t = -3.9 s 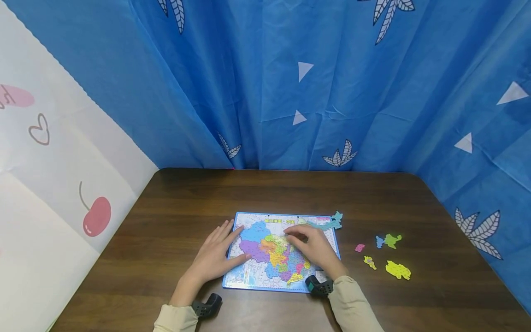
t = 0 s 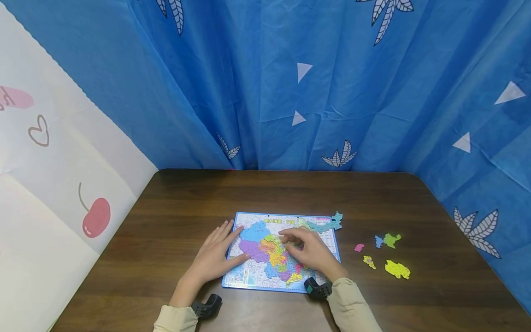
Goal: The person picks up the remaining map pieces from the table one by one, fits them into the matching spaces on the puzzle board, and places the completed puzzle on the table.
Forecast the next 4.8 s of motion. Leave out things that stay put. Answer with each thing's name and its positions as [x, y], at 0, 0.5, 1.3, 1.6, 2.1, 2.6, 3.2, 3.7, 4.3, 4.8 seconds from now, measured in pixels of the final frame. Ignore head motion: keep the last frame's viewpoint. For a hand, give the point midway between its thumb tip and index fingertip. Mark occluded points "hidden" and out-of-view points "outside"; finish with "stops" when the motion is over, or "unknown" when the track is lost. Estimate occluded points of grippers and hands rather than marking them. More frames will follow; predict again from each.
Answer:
right hand: [281, 244] [282, 245] [285, 241] [290, 237] [299, 228] [307, 223] [315, 220] [322, 220] stops

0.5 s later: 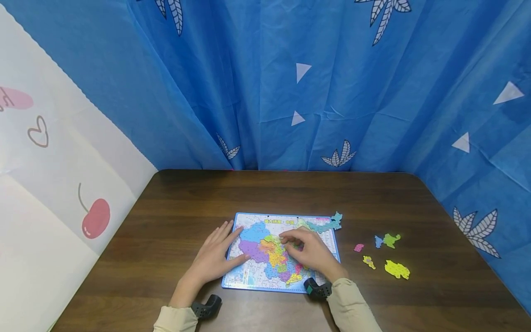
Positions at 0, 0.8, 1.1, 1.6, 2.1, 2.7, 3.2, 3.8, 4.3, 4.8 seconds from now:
right hand: [281, 246] [285, 241] [290, 237] [299, 228] [306, 223] [314, 220] [322, 220] stops

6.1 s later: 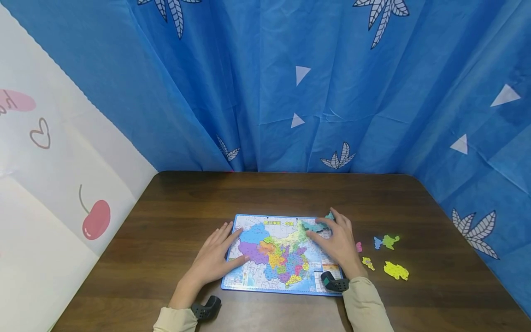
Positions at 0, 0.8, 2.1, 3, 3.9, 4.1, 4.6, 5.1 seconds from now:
long teal map puzzle piece: [320, 226] [308, 226] [298, 230] [286, 233] [283, 236] [283, 237] [285, 239] [285, 241]
right hand: [313, 229] [302, 232] [292, 231] [281, 241] stops

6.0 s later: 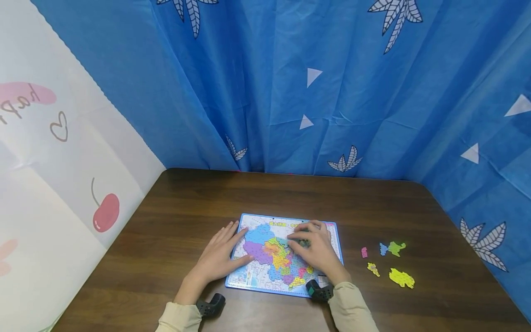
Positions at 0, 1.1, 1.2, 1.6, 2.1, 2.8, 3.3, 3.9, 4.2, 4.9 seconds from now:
right hand: [287, 244] [283, 249] [283, 250] [282, 250] [284, 245] [284, 246] [288, 246] [301, 239] [305, 243] [302, 249]

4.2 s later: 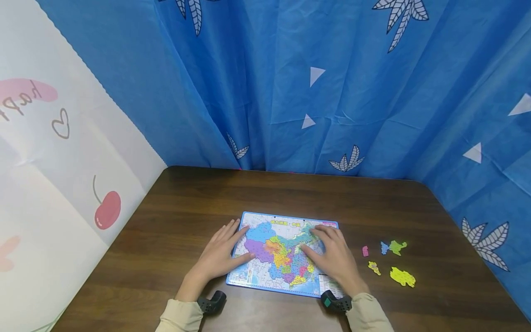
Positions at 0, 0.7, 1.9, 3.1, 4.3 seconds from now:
right hand: [306, 242] [303, 247] [303, 258] [304, 252] [325, 242]

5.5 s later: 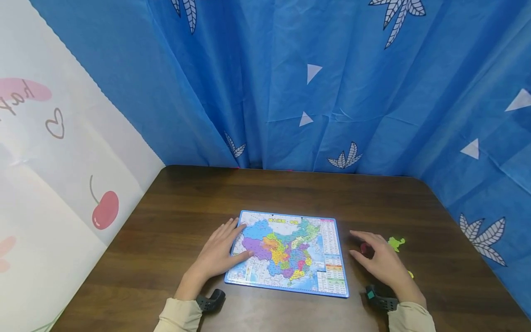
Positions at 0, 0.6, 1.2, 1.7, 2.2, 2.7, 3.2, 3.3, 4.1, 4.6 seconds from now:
small pink map puzzle piece: [363, 247] [363, 247] [363, 248] [362, 246] [359, 245] [354, 242] [349, 241] [348, 241] [344, 240] [340, 240]
right hand: [353, 245] [363, 245] [362, 249] [362, 249] [359, 248] [353, 245] [348, 244] [348, 244] [343, 244] [339, 244]

